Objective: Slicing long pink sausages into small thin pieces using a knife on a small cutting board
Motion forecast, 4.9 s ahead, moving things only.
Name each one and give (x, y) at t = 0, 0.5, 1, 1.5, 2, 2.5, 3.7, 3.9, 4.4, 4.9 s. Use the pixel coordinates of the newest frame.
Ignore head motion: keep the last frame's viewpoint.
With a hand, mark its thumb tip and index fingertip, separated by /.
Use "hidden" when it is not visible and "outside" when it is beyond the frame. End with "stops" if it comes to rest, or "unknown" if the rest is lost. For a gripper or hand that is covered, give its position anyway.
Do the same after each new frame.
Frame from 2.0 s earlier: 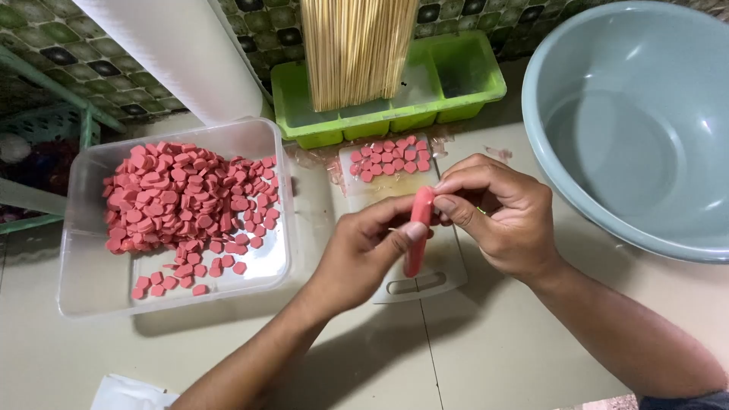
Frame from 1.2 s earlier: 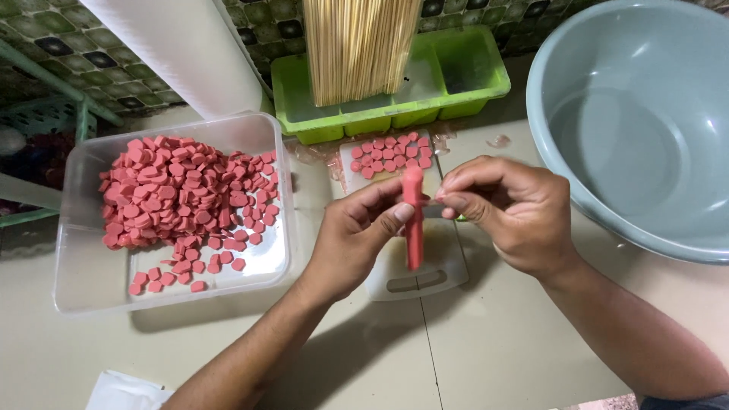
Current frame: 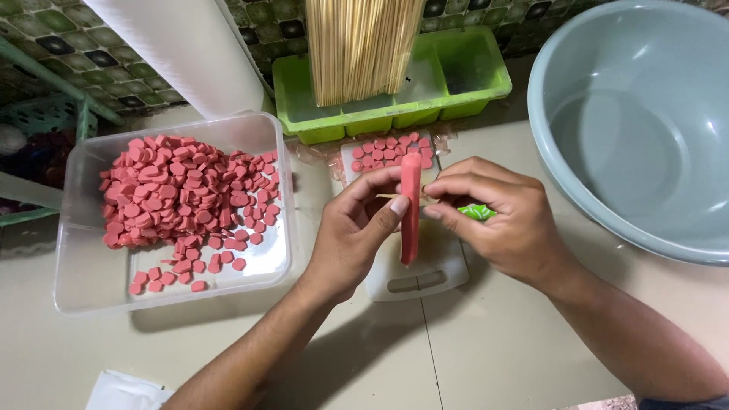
long pink sausage: (410, 210) (418, 216) (421, 220) (418, 212) (414, 209) (414, 205) (414, 206) (412, 205) (412, 199) (408, 194)
left hand: (409, 194)/(411, 164) (416, 204)/(415, 170) (426, 217)/(417, 174) (422, 215)/(412, 170) (416, 211)/(403, 168) (423, 219)/(404, 165) stops
right hand: (426, 203)/(425, 190) (433, 198)/(432, 197) (429, 201)/(424, 202) (434, 201)/(430, 196) (422, 202)/(423, 188) (437, 207)/(432, 214) (433, 220)/(429, 209) (426, 214)/(426, 209) (421, 203)/(417, 204) (424, 215)/(423, 208)

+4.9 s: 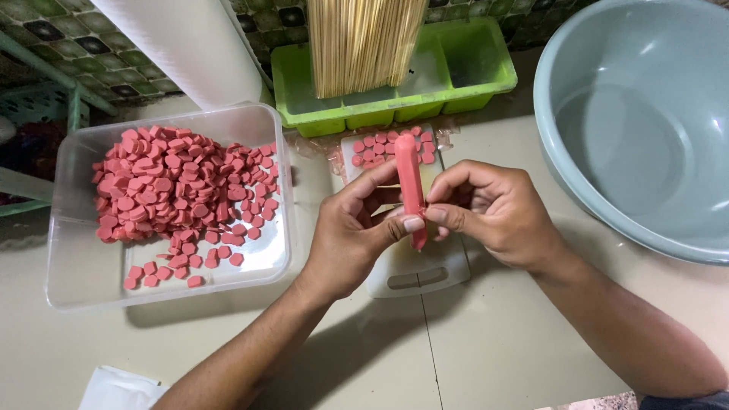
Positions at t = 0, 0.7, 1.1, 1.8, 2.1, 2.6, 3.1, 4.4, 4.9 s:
long pink sausage: (411, 191) (414, 198) (414, 193) (404, 190) (408, 187) (409, 186) (404, 186) (369, 160) (399, 210)
left hand: (426, 221)/(407, 158) (428, 223)/(408, 164) (433, 226)/(408, 157) (420, 214)/(398, 151) (429, 227)/(401, 155) (433, 226)/(408, 149) (423, 221)/(398, 152) (388, 184)/(373, 135) (378, 229)/(396, 201)
right hand: (428, 213)/(426, 205) (423, 207)/(420, 205) (436, 197)/(431, 206) (420, 221)/(414, 207) (425, 206)/(420, 205) (428, 216)/(424, 223) (421, 214)/(416, 205) (419, 170)/(421, 166) (423, 171)/(409, 165)

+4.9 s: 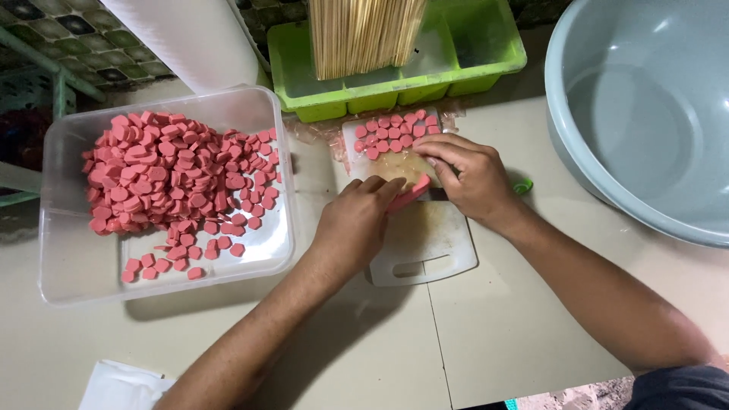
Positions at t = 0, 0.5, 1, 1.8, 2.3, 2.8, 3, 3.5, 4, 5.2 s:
long pink sausage: (404, 197) (406, 217) stops
left hand: (382, 217)/(400, 187) (346, 191)/(356, 148) (377, 200)/(358, 164) (377, 187)/(366, 156) (375, 179)/(376, 166) (361, 157)/(368, 126) (367, 157)/(371, 120) (386, 163)/(380, 143) (378, 156)/(380, 140) (390, 168)/(386, 148)
right hand: (428, 156)/(413, 150) (414, 173)/(406, 155) (410, 178)/(409, 175) (409, 141)/(408, 133) (395, 175)/(388, 158) (397, 171)/(388, 165) (404, 166)/(398, 158) (395, 155)/(394, 155) (395, 155)/(385, 146) (398, 155)/(395, 150)

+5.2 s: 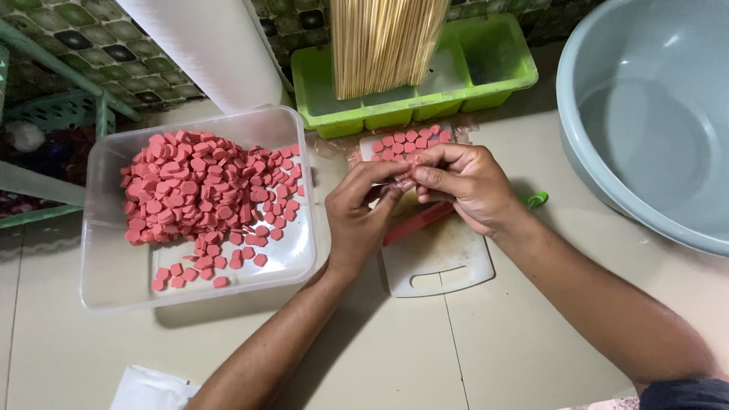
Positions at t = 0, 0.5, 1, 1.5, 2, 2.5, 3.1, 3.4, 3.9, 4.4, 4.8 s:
small white cutting board: (427, 213) (427, 213) (427, 213) (430, 211) (431, 225) (433, 237) (429, 228) (428, 224) (424, 208) stops
clear plastic sausage casing: (404, 178) (410, 171) (441, 167) (451, 173) (455, 187) (407, 134) hidden hidden hidden hidden hidden
left hand: (407, 182)/(404, 163) (411, 179)/(413, 155) (365, 200)/(362, 174) (374, 204)/(361, 175) (382, 209)/(372, 183) (385, 219)/(378, 188) (383, 210)/(374, 178) (381, 205)/(371, 176) (379, 185)/(365, 157) (397, 221)/(409, 186) (440, 306)/(456, 276)
right hand: (414, 170)/(411, 165) (412, 171)/(410, 161) (440, 154)/(438, 145) (452, 182)/(449, 173) (457, 197)/(452, 190) (414, 134)/(414, 134) (406, 131)/(398, 145) (404, 133)/(416, 146) (423, 157)/(412, 149) (447, 197)/(439, 183) (483, 289)/(471, 276)

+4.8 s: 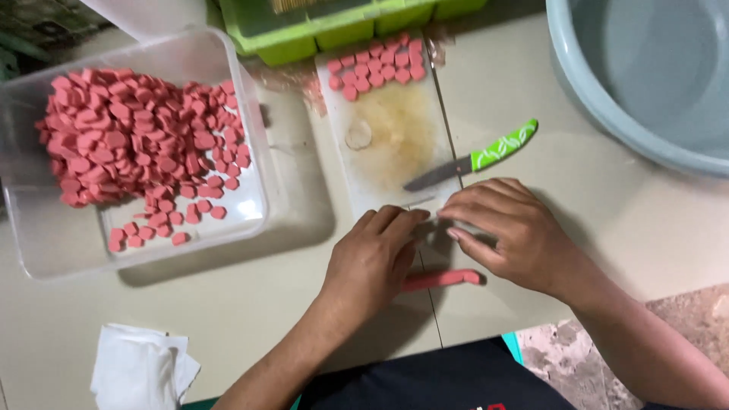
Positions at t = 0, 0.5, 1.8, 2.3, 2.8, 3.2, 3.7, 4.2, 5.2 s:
long pink sausage: (435, 279) (433, 280) (383, 135) (390, 129) (355, 91) (361, 102) (364, 108) (366, 115) (363, 118)
green-handled knife: (472, 163) (472, 163) (472, 163) (445, 148) (428, 163) (393, 169) (375, 128) (341, 50) (338, 55)
left hand: (408, 248)/(423, 217) (417, 293)/(423, 268) (391, 147)/(366, 105) (396, 139)/(380, 107) (351, 112)/(352, 80) (357, 117)/(366, 73) (365, 107)/(385, 94) (369, 113)/(376, 96) (369, 114)/(375, 100)
right hand: (450, 229)/(437, 217) (446, 291)/(443, 275) (405, 126)/(392, 108) (452, 176)/(441, 160) (459, 163)/(443, 149) (423, 125)/(398, 77) (413, 115)/(376, 66) (412, 135)/(379, 97) (412, 139)/(384, 101)

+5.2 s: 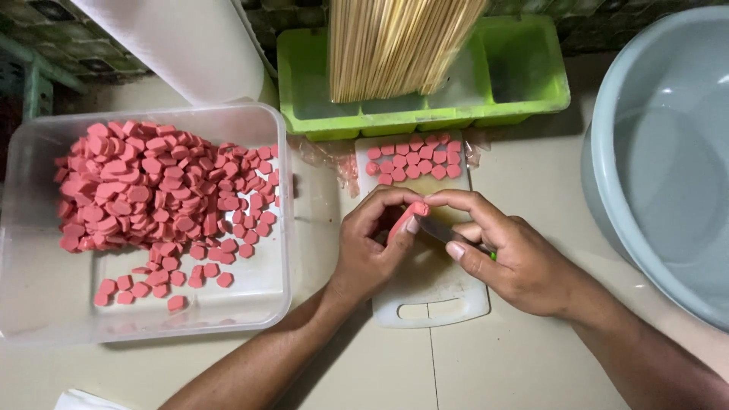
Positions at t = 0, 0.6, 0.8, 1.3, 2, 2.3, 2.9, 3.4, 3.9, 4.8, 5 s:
long pink sausage: (407, 220) (404, 224) (405, 222) (405, 224) (407, 227) (411, 235) (422, 224) (422, 223) (424, 215) (422, 238) (421, 238)
green-handled knife: (458, 240) (457, 241) (458, 240) (457, 239) (459, 237) (463, 238) (496, 200) (492, 196) (492, 254) (476, 262) (475, 260)
pink sausage end slice: hidden hidden hidden hidden hidden (429, 224) (467, 187) (460, 187) stops
left hand: (414, 217)/(420, 202) (415, 221)/(417, 201) (416, 218)/(418, 202) (415, 219)/(419, 205) (418, 223)/(423, 213) (424, 231)/(428, 219) (429, 228)/(434, 205) (438, 229)/(431, 195) (423, 225)/(423, 205) (430, 243)/(436, 221) (429, 243)/(436, 221)
right hand: (452, 247)/(426, 201) (451, 248)/(427, 204) (451, 248)/(426, 202) (450, 247)/(426, 206) (449, 243)/(428, 211) (454, 246)/(435, 218) (491, 211)/(472, 182) (494, 202)/(463, 171) (492, 270)/(465, 207) (467, 268)/(439, 218) (467, 267)/(438, 221)

